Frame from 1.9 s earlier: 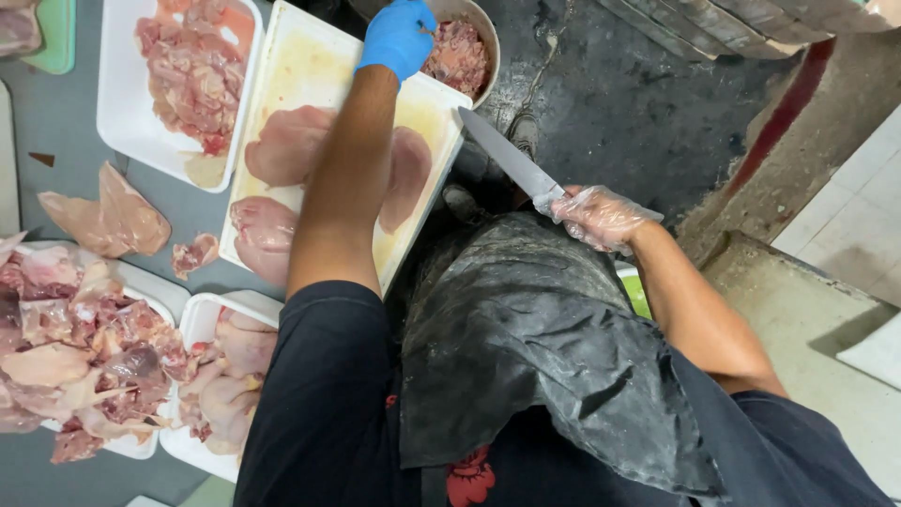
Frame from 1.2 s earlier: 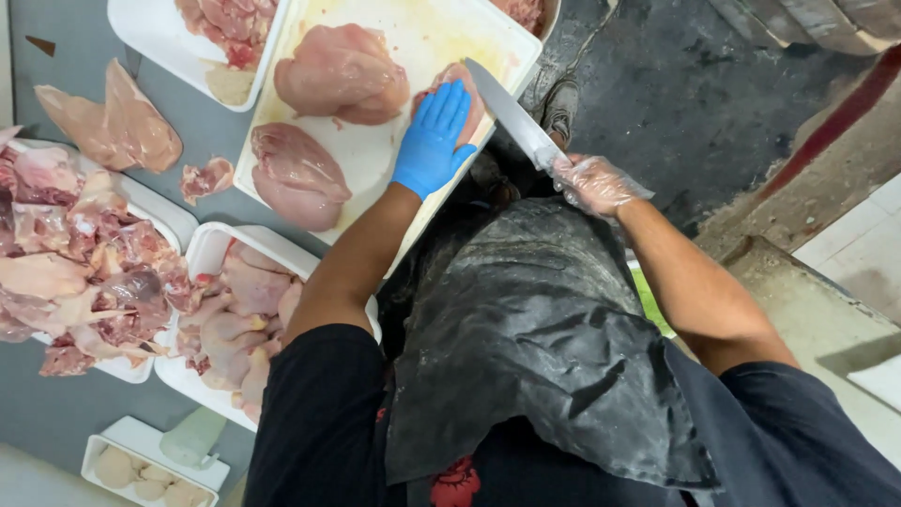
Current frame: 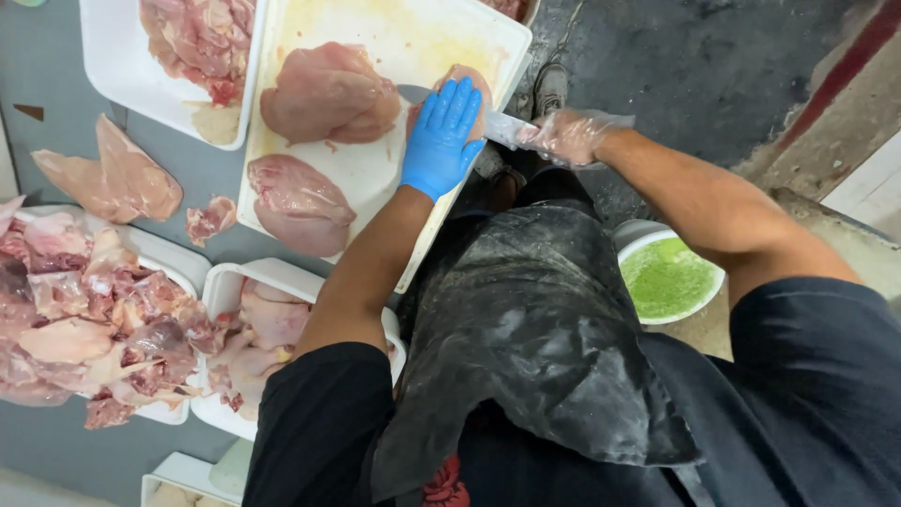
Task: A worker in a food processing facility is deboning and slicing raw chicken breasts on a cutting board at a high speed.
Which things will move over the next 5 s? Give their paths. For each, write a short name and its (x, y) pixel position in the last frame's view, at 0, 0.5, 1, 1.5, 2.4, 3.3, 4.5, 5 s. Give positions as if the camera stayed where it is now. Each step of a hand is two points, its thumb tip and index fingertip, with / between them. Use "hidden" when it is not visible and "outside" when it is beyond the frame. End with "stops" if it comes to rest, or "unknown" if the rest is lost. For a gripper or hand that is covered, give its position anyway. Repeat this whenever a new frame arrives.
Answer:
large kitchen knife: (501, 128) (493, 159) (496, 193) (540, 203) (530, 124) (505, 141) (484, 188) (532, 217)
raw chicken breast: (453, 111) (454, 113) (450, 122) (454, 138) (449, 115) (453, 123) (453, 112) (462, 129)
thin chicken slice: hidden hidden hidden (460, 100) (328, 91) stops
left hand: (479, 142)/(475, 96) (480, 140)/(478, 94) (462, 127)/(468, 85) (434, 124)/(445, 120) (477, 149)/(467, 97) (473, 150)/(474, 104) (478, 142)/(477, 95) (446, 93)/(457, 83)
right hand: (520, 138)/(535, 150) (516, 167)/(535, 178) (518, 209)/(527, 211) (574, 223)/(578, 225) (557, 152)/(569, 182) (523, 145)/(552, 161) (500, 199)/(529, 214) (565, 227)/(581, 233)

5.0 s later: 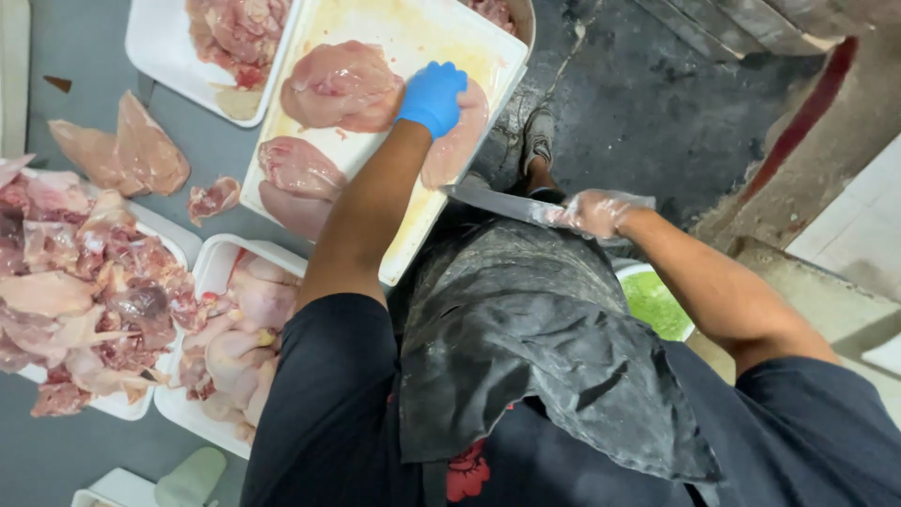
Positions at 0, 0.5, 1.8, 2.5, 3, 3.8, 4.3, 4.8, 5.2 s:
large kitchen knife: (521, 208) (539, 153) (495, 111) (493, 142) (488, 162) (483, 209) (532, 197) (542, 174) (468, 183)
raw chicken breast: (459, 132) (444, 128) (448, 118) (451, 116) (450, 117) (455, 125) (466, 127) (446, 132) (446, 132)
thin chicken slice: (458, 115) (354, 88) (342, 88) stops
thin chicken slice: hidden hidden hidden hidden hidden hidden (463, 119) (437, 165) (407, 215)
left hand: (447, 98)/(457, 91) (311, 98)/(301, 81) (470, 149)/(468, 103) (467, 147)/(473, 105) (468, 147)/(473, 105) (460, 127)/(475, 95) (446, 96)/(464, 89) (423, 167)/(432, 161) (387, 228)/(392, 222)
right hand: (551, 216)/(565, 227) (563, 179)/(567, 199) (514, 123)/(543, 156) (505, 152)/(522, 171) (489, 166)/(517, 188) (505, 221)/(527, 235) (572, 214)/(587, 222) (566, 198)/(584, 203) (502, 204)/(518, 202)

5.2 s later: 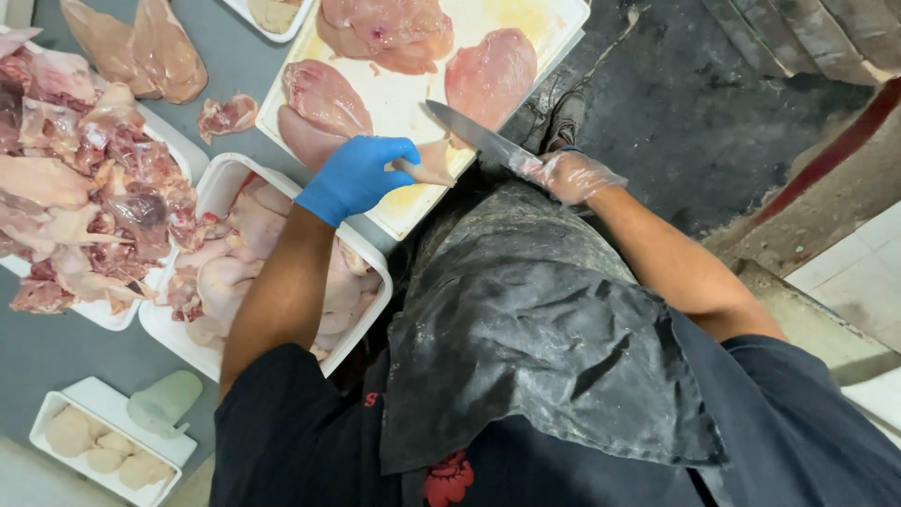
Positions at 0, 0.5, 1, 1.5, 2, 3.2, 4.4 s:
large kitchen knife: (496, 145) (552, 145) (554, 120) (537, 77) (528, 112) (506, 164) (552, 147)
raw chicken breast: (490, 80) (490, 80) (495, 71) (491, 71) (490, 77) (497, 79) (508, 80)
thin chicken slice: (429, 163) (394, 67) (380, 2) stops
left hand: (407, 172)/(414, 167) (337, 55)/(338, 31) (508, 103)/(517, 52) (507, 103)/(521, 56) (502, 106)/(518, 62) (512, 104)/(528, 59) (422, 65)/(412, 57)
right hand: (527, 173)/(542, 175) (571, 172)/(582, 181) (565, 156)/(559, 178) (545, 115)/(537, 138) (533, 128)/(536, 162) (511, 175)/(519, 200) (570, 185)/(572, 196)

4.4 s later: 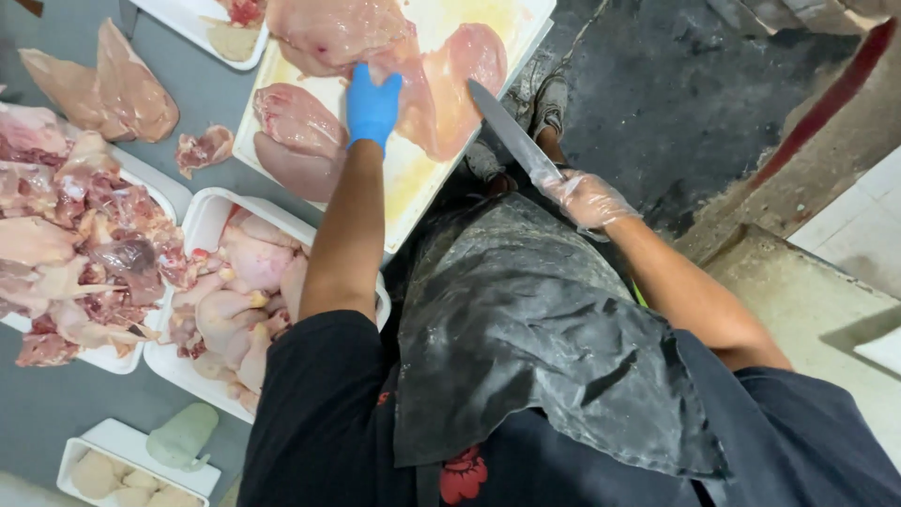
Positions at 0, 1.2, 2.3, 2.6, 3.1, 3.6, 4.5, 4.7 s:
large kitchen knife: (520, 144) (477, 199) (614, 6) outside outside (591, 22) (466, 117) (461, 118)
raw chicken breast: (469, 82) (469, 82) (488, 88) (439, 120) (345, 25) stops
plump raw chicken breast: (298, 121) (298, 121) (298, 121) (298, 121) (294, 113) (328, 128) (394, 126) (392, 131)
thin chicken slice: (414, 99) (310, 107) (340, 22) (340, 22) hidden hidden hidden hidden
left hand: (380, 75)/(370, 67) (302, 99)/(295, 109) (490, 66)/(490, 74) (429, 104)/(431, 84) (315, 102)/(268, 112) (331, 133)/(303, 121) (384, 117)/(383, 130) (374, 119)/(375, 130)
right hand: (541, 181)/(546, 190) (503, 213)/(526, 216) (635, 62)/(640, 55) (635, 20)/(643, 23) outside (627, 54)/(638, 59) (507, 152)/(509, 137) (502, 157)/(513, 145)

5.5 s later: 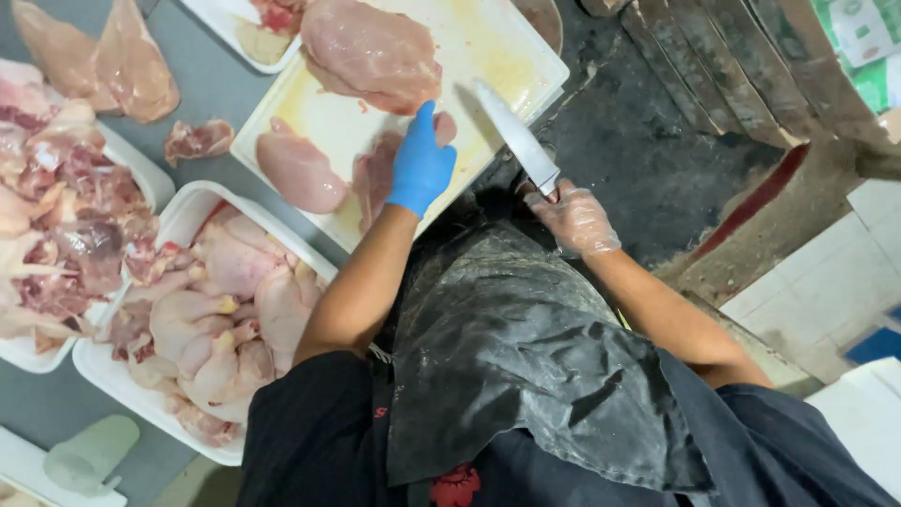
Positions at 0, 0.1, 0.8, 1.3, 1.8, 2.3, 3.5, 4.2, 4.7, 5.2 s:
large kitchen knife: (522, 144) (562, 121) (524, 135) (509, 151) (508, 182) (533, 198) (584, 173) (576, 164) (549, 148) (542, 149)
plump raw chicken breast: (377, 176) (377, 176) (377, 176) (377, 176) (377, 176) (377, 176) (377, 176) (425, 176) (476, 128) (487, 113)
small chicken tenderloin: (441, 128) (476, 84) (488, 76) (489, 85) (490, 87) (474, 98) (456, 45) (394, 32) stops
left hand: (446, 148)/(432, 109) (472, 113)/(459, 55) (492, 100)/(490, 56) (494, 102)/(496, 60) (493, 97)/(490, 53) (445, 116)/(455, 122) (439, 43)/(429, 36) (428, 169)/(415, 152) (442, 167)/(438, 117) (495, 158)/(503, 110)
right hand: (530, 205)/(554, 203) (552, 181)/(573, 182) (536, 177)/(528, 183) (521, 186)/(514, 194) (526, 217)/(521, 226) (554, 234)/(552, 244) (588, 215)/(584, 212) (580, 213)/(578, 211) (563, 200)/(566, 197) (566, 181)/(558, 199)

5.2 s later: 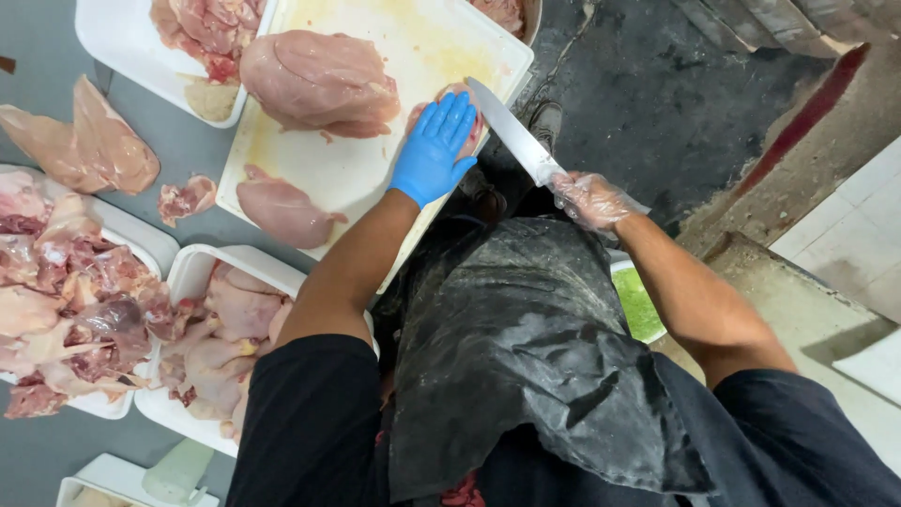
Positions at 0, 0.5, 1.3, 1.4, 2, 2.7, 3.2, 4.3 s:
large kitchen knife: (521, 142) (514, 151) (485, 179) (484, 190) (527, 211) (537, 161) (527, 148) (484, 160)
plump raw chicken breast: (448, 125) (455, 130) (454, 128) (453, 130) (459, 146) (442, 158) (449, 135) (452, 129)
thin chicken slice: hidden hidden hidden hidden (466, 120) (307, 77) stops
left hand: (475, 159)/(472, 109) (478, 160)/(475, 111) (482, 158)/(480, 109) (484, 161)/(480, 108) (461, 123)/(465, 112) (285, 100)/(257, 82) (474, 166)/(473, 115) (470, 162)/(473, 117)
right hand: (551, 174)/(549, 190) (543, 164)/(543, 172) (489, 182)/(510, 196) (496, 191)/(514, 202) (567, 233)/(575, 228) (562, 199)/(568, 214) (552, 179)/(553, 191) (491, 168)/(511, 192)

